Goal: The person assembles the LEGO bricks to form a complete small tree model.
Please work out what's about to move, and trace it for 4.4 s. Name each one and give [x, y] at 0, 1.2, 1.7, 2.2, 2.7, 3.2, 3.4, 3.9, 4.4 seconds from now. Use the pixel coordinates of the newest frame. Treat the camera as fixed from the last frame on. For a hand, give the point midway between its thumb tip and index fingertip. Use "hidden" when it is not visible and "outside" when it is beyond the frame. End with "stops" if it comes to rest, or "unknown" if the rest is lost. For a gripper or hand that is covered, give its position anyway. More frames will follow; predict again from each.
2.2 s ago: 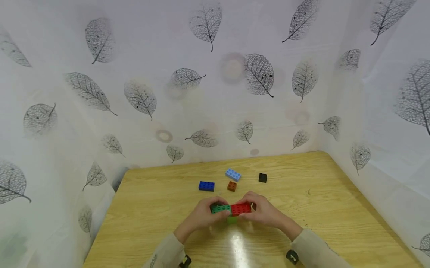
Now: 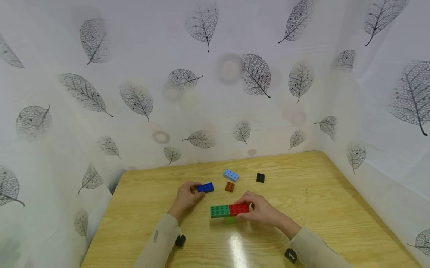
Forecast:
dark blue rectangular brick: [206, 188] [218, 198] [223, 205] [224, 207] stops
left hand: [203, 190] [215, 201] [220, 207] [221, 210] stops

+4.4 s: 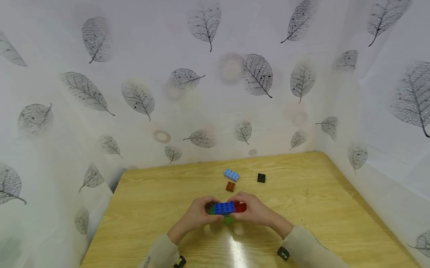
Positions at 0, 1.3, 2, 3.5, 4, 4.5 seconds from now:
black square brick: [261, 178] [261, 178] [262, 177] [247, 189] [242, 199] [240, 204]
right hand: [228, 211] [261, 177] [263, 177] [248, 192] [242, 202] [240, 206]

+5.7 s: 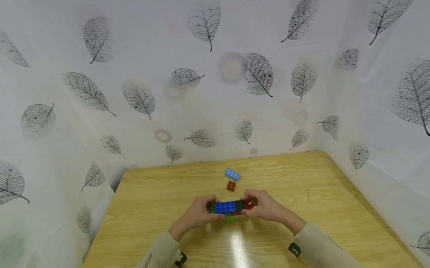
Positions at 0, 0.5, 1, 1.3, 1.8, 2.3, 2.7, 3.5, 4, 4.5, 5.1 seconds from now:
light blue rectangular brick: [232, 174] [232, 174] [232, 174] [232, 174] [232, 174] [232, 174] [232, 173] [233, 173] [233, 177] [232, 187] [232, 199]
right hand: [241, 209] [240, 208] [239, 189] [240, 180] [240, 177] [238, 177] [238, 176] [239, 175] [239, 180] [239, 189] [239, 201]

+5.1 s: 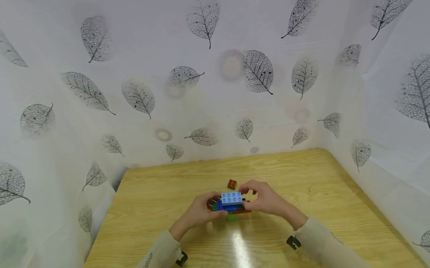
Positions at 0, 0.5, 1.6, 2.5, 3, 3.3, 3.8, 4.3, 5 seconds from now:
right hand: [239, 200] [240, 203] [236, 202] [237, 202] [236, 191] [237, 182] [235, 181] [233, 184] [233, 185]

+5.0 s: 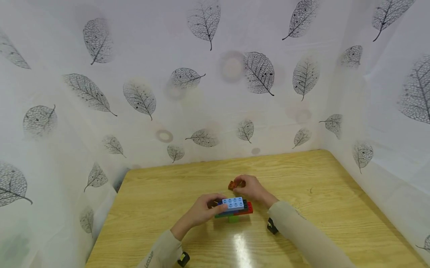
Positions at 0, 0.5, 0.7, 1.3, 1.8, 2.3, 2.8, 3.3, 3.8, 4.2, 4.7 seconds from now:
LEGO tree base of green, red and lime bricks: [233, 214] [233, 213] [233, 214] [233, 214] [233, 215] [232, 215] [232, 215] [232, 215] [232, 215] [233, 211] [231, 200]
dark blue rectangular brick: [220, 205] [220, 205] [220, 205] [221, 205] [220, 205] [220, 205] [220, 204] [220, 205] [220, 205] [229, 207] [226, 194]
black square brick: [245, 205] [245, 204] [245, 205] [245, 206] [245, 202] [245, 202] [244, 202] [244, 202] [244, 202] [243, 199] [238, 192]
light blue rectangular brick: [233, 203] [233, 203] [232, 203] [233, 205] [227, 204] [226, 204] [225, 204] [226, 204] [225, 204] [232, 201] [229, 188]
brown square brick: [232, 185] [233, 182] [233, 184] [232, 192] [233, 200] [232, 200] [231, 200] [232, 201] [231, 201] [231, 194] [228, 181]
left hand: [227, 204] [227, 204] [227, 205] [228, 205] [227, 205] [227, 205] [227, 205] [227, 205] [227, 205] [226, 199] [223, 187]
right hand: [234, 187] [234, 184] [234, 185] [233, 193] [235, 201] [233, 202] [234, 202] [233, 202] [234, 200] [237, 199] [235, 192]

